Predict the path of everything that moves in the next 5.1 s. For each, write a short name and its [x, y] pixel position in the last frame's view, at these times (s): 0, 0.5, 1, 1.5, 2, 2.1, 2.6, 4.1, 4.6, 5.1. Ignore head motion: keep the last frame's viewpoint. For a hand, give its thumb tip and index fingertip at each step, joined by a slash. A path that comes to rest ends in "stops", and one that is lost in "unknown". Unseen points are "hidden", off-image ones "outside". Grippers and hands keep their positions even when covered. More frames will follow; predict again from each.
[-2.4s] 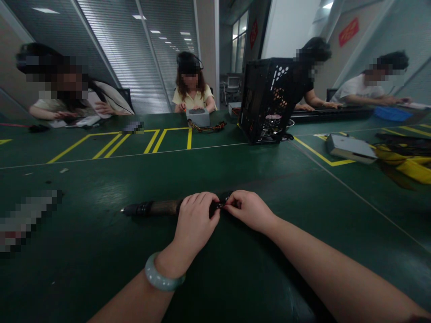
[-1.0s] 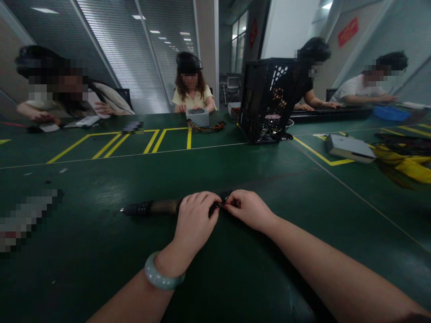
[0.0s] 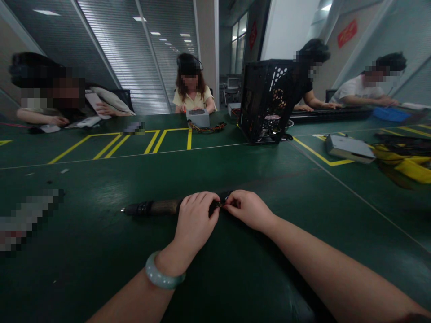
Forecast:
black corded electric screwdriver: [177, 206] [177, 207] [177, 207] [176, 207] [177, 209] [176, 209] [176, 209] [343, 187] [355, 187] [367, 188]
left hand: [216, 208]/[218, 202] [216, 208]/[221, 204] [216, 209]/[219, 204] [217, 209]/[219, 205] [217, 209]/[220, 206] [217, 209]/[220, 206] [216, 211]/[219, 205] [224, 214]/[230, 207] [225, 216]/[230, 210] [227, 220]/[230, 213]
right hand: [228, 207]/[229, 208] [228, 207]/[229, 207] [227, 207]/[228, 208] [227, 208]/[227, 209] [226, 208]/[230, 206] [226, 208]/[230, 206] [225, 206]/[221, 198] [407, 215]/[406, 220] unknown

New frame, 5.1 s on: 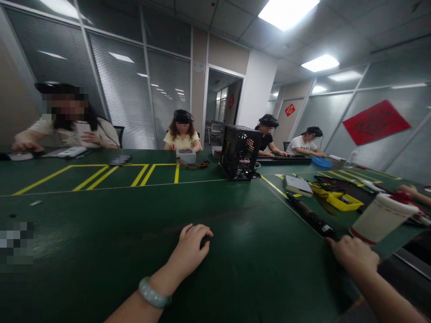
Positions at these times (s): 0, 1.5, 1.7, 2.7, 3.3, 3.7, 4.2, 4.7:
black corded electric screwdriver: [308, 214] [277, 198] [254, 203] [168, 239] [169, 237] [170, 237] [167, 239] [171, 239]
left hand: [209, 243]/[212, 237] [213, 248]/[221, 243] [215, 259]/[224, 258] [205, 235]/[208, 226] [206, 236]/[208, 225] [205, 238]/[208, 226] [204, 241]/[207, 232] [207, 239]/[208, 233]
right hand: [331, 236]/[342, 245] [280, 211]/[287, 200] [264, 214]/[268, 203] [235, 257]/[235, 233] [245, 204]/[247, 209] [231, 216]/[233, 217] [223, 240]/[227, 239] [213, 238]/[214, 238]

